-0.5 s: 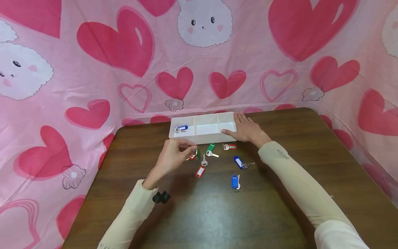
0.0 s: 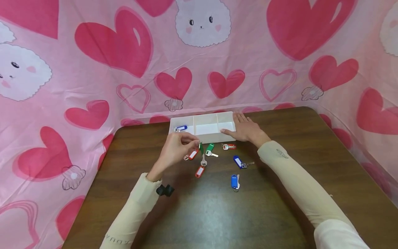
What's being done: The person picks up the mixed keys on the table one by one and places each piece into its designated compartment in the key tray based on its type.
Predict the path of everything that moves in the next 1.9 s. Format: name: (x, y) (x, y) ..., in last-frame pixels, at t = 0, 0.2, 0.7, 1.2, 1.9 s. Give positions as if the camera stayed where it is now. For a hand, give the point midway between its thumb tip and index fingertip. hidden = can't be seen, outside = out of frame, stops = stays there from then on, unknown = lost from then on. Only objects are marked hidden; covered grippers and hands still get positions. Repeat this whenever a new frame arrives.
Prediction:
key with green tag: (201, 147) (202, 145) (201, 137) (202, 133) (204, 126)
left hand: (199, 144) (200, 141) (200, 134) (200, 127) (202, 121)

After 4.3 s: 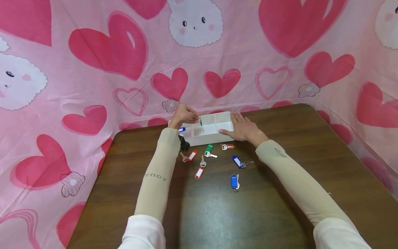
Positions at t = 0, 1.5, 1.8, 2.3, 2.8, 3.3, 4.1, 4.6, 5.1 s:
key with green tag: (200, 120) (207, 128) stops
left hand: (198, 115) (200, 118) (197, 121) (199, 126) (199, 133) (195, 140) (190, 152) (187, 158) (187, 163)

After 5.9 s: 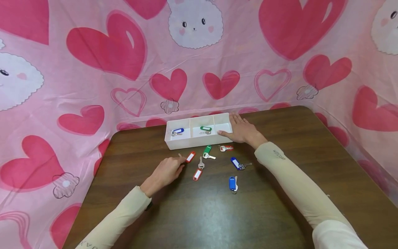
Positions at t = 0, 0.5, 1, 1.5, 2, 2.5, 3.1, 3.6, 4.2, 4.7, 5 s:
key with red tag: (190, 158) (191, 157) (191, 158) (191, 158) (190, 159) (191, 159) (190, 158) (190, 158) (192, 156) (193, 151) (194, 148)
left hand: (184, 166) (186, 166) (185, 164) (185, 164) (186, 163) (186, 161) (187, 158) (187, 154) (188, 152) (190, 148) (191, 144)

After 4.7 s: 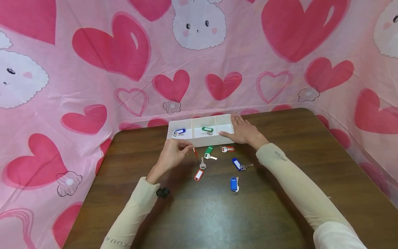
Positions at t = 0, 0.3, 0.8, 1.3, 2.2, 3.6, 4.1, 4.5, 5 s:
key with red tag: (195, 151) (197, 148) (198, 143) (201, 138) (205, 129) (215, 119) (214, 118) (216, 117) (219, 115)
left hand: (192, 148) (194, 144) (195, 140) (199, 134) (203, 124) (214, 113) (213, 112) (215, 110) (218, 109)

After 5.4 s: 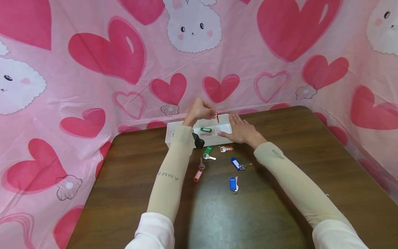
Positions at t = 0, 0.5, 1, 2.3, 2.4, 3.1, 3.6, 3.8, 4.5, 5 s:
key with red tag: (217, 117) (220, 117) (223, 125) stops
left hand: (216, 111) (219, 111) (220, 112) (218, 119) (218, 120) (214, 131) (212, 142) (212, 147) (205, 152) (201, 160)

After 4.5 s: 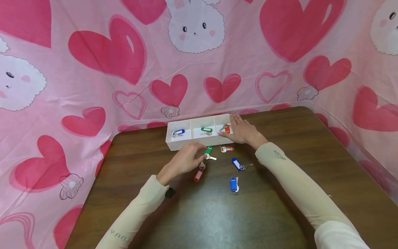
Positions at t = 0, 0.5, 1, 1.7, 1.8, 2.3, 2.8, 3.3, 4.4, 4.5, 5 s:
key with red tag: (200, 172) (200, 172) (200, 172) (203, 167) (203, 167) (203, 166) (203, 166) (200, 164) (194, 160) hidden hidden
left hand: (206, 154) (202, 161) (204, 169) (204, 174) (204, 175) (204, 175) (203, 175) (201, 174) (195, 173) (195, 173) (194, 166)

